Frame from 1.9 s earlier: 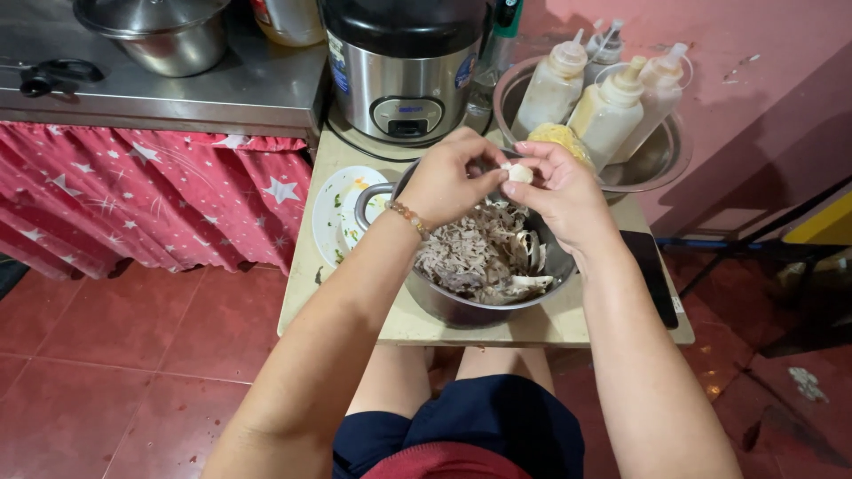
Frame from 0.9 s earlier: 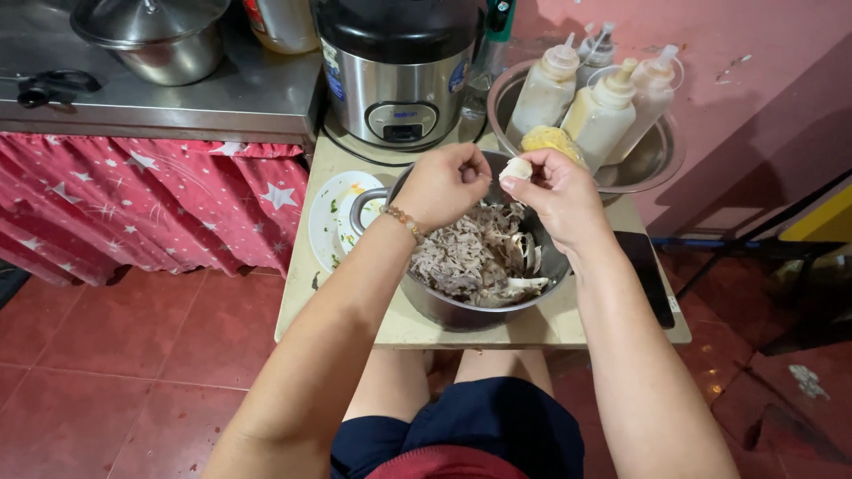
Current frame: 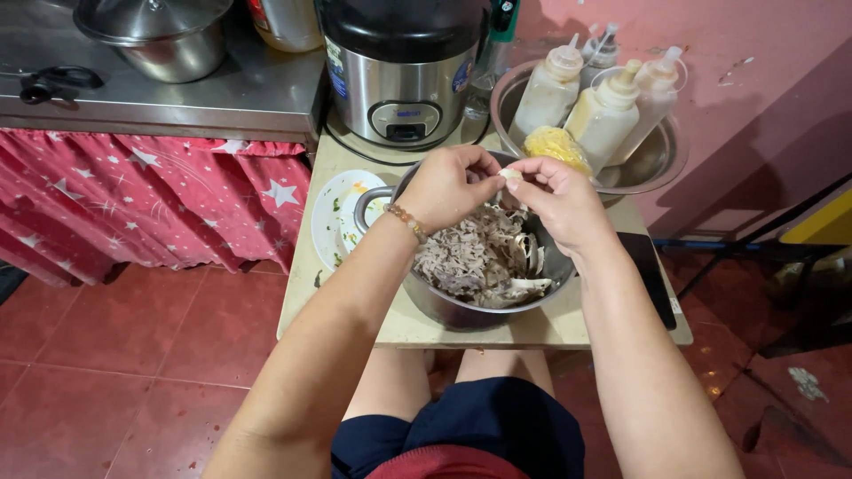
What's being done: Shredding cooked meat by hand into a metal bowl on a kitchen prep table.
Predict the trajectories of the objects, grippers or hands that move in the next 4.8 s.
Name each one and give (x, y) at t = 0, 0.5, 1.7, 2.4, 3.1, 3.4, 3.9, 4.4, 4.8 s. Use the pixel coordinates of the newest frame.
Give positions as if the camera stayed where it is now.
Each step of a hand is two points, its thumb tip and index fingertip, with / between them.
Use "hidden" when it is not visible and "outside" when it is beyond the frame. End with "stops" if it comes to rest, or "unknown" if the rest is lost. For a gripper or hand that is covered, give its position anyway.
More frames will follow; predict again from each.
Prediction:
small piece of white cooked meat: (510, 176) (522, 180) (514, 171) (511, 182) (508, 171) (513, 176) (527, 173) (516, 176) (513, 189)
left hand: (499, 187)/(499, 181) (491, 172)/(494, 176) (502, 178)/(502, 170) (501, 184)/(497, 182) (505, 188)/(501, 184) (503, 186)/(500, 185) (492, 167)/(484, 169) (504, 179)/(503, 174) (501, 181)/(498, 181)
right hand: (504, 183)/(505, 168) (521, 170)/(521, 160) (507, 178)/(510, 164) (504, 184)/(508, 167) (506, 177)/(509, 162) (507, 182)/(510, 166) (524, 165)/(528, 160) (505, 180)/(510, 168) (509, 178)/(512, 168)

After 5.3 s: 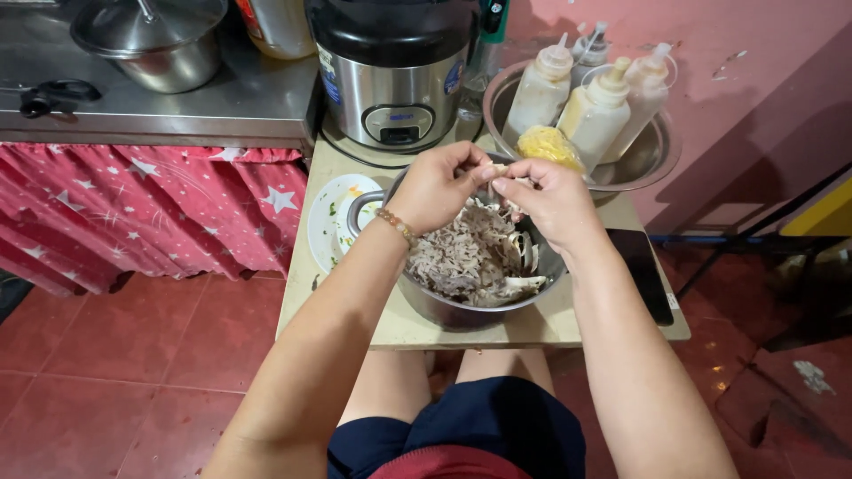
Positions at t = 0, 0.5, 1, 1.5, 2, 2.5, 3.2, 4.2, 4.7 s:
left hand: (488, 170)/(490, 174) (481, 153)/(483, 159) (479, 161)/(480, 165) (493, 175)/(491, 170) (496, 177)/(495, 166) (483, 164)/(481, 161) (484, 171)/(485, 167) (486, 172)/(480, 174) (498, 190)/(495, 179)
right hand: (497, 182)/(499, 175) (516, 164)/(516, 163) (511, 172)/(513, 168) (504, 179)/(505, 173) (505, 175)/(509, 168) (509, 171)/(510, 164) (515, 164)/(515, 163) (502, 175)/(504, 167) (512, 196)/(495, 160)

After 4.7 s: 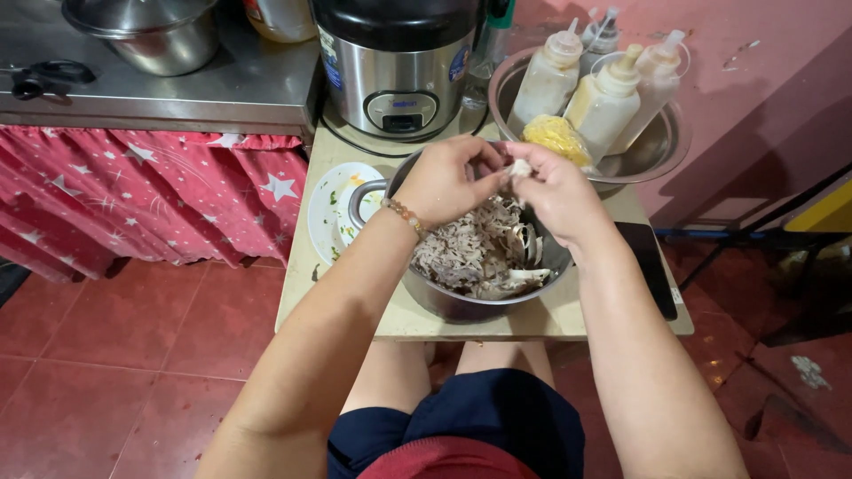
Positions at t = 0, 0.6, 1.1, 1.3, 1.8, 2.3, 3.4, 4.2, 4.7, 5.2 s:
small piece of white cooked meat: (519, 169) (506, 155) (507, 159) (512, 164) (504, 161) (509, 158) (511, 168) stops
left hand: (504, 180)/(501, 169) (492, 167)/(495, 164) (493, 168)/(493, 168) (474, 144)/(477, 148) (495, 172)/(491, 172) (501, 164)/(492, 164) (501, 169)/(496, 170) (495, 173)/(492, 175) (482, 162)/(476, 160) (481, 192)/(477, 198)
right hand: (518, 186)/(502, 149) (505, 167)/(510, 141) (503, 168)/(502, 150) (508, 162)/(506, 145) (502, 168)/(501, 147) (506, 162)/(506, 144) (516, 163)/(516, 154) (502, 174)/(505, 160) (516, 158)/(520, 150) (508, 174)/(515, 159)

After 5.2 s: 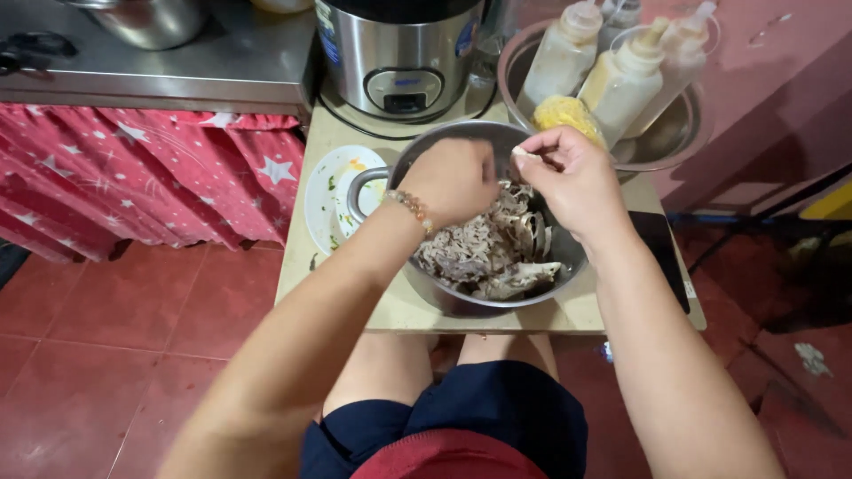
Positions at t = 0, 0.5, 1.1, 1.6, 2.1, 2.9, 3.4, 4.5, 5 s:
large bone-in chunk of cooked meat: (516, 278) (519, 275) (482, 244) (466, 247) (465, 251) (511, 184) (514, 151) stops
left hand: (489, 181)/(484, 187) (476, 288)/(490, 277) (484, 197)/(490, 204) (452, 237)/(449, 244) (451, 234)/(452, 232) (522, 220)/(498, 185) (514, 191)/(505, 173) (506, 176)/(498, 171) (514, 175)/(500, 156)
right hand: (518, 162)/(525, 145) (510, 164)/(513, 144) (529, 205)/(522, 173) (496, 282)/(496, 271) (492, 293)/(482, 272) (534, 157)/(524, 143) (515, 165)/(516, 167) (513, 164)/(524, 169) (527, 157)/(520, 137)

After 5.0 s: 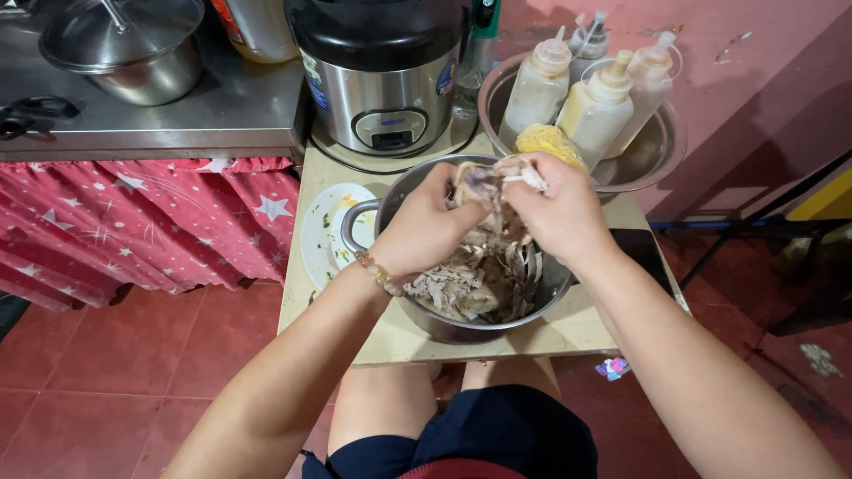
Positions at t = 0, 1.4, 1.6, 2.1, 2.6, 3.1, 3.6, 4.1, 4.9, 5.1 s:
large bone-in chunk of cooked meat: (495, 184) (505, 205) (502, 203) (478, 191) (466, 172) (485, 178) (489, 180) (498, 173) (512, 172) (516, 173)
left hand: (494, 209)/(481, 190) (493, 201)/(494, 174) (495, 194)/(486, 186) (484, 182)/(479, 186) (494, 159)/(456, 139) (491, 178)/(461, 165) (473, 179)/(466, 164) (480, 189)/(465, 176) (490, 205)/(478, 176) (495, 206)/(482, 175)
right hand: (507, 189)/(499, 170) (507, 202)/(499, 203) (498, 201)/(490, 207) (518, 218)/(501, 205) (488, 198)/(484, 188) (488, 199)/(494, 182) (491, 194)/(499, 183) (501, 183)/(508, 168) (497, 185)/(520, 169) (491, 188)/(522, 173)

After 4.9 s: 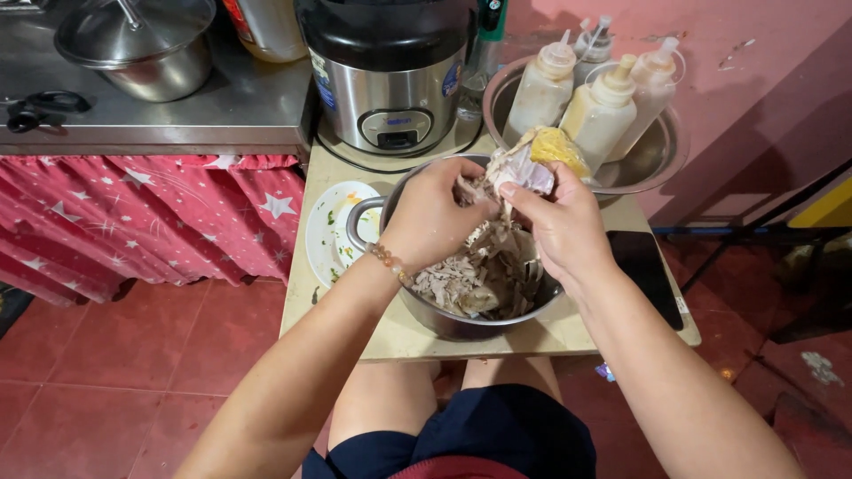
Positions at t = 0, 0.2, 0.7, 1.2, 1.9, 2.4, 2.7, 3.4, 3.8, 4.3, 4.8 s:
large bone-in chunk of cooked meat: (515, 173) (518, 174) (520, 179) (522, 182) (525, 169) (518, 172) (515, 180) (513, 177) (522, 170) (517, 182) (534, 188)
left hand: (493, 206)/(481, 177) (498, 206)/(485, 176) (477, 194)/(485, 176) (463, 172)/(467, 160) (502, 238)/(486, 222) (488, 201)/(483, 201) (482, 193)/(477, 202) (481, 199)/(478, 199) (470, 177)/(473, 182) (492, 188)/(486, 190) (481, 194)/(481, 193)
right hand: (500, 186)/(523, 170) (494, 189)/(525, 175) (500, 203)/(523, 184) (502, 197)/(526, 186) (518, 168)/(539, 161) (517, 176)/(534, 177) (501, 196)/(521, 181) (493, 196)/(514, 191) (512, 188)/(530, 179) (503, 199)/(521, 192) (537, 211)/(534, 193)

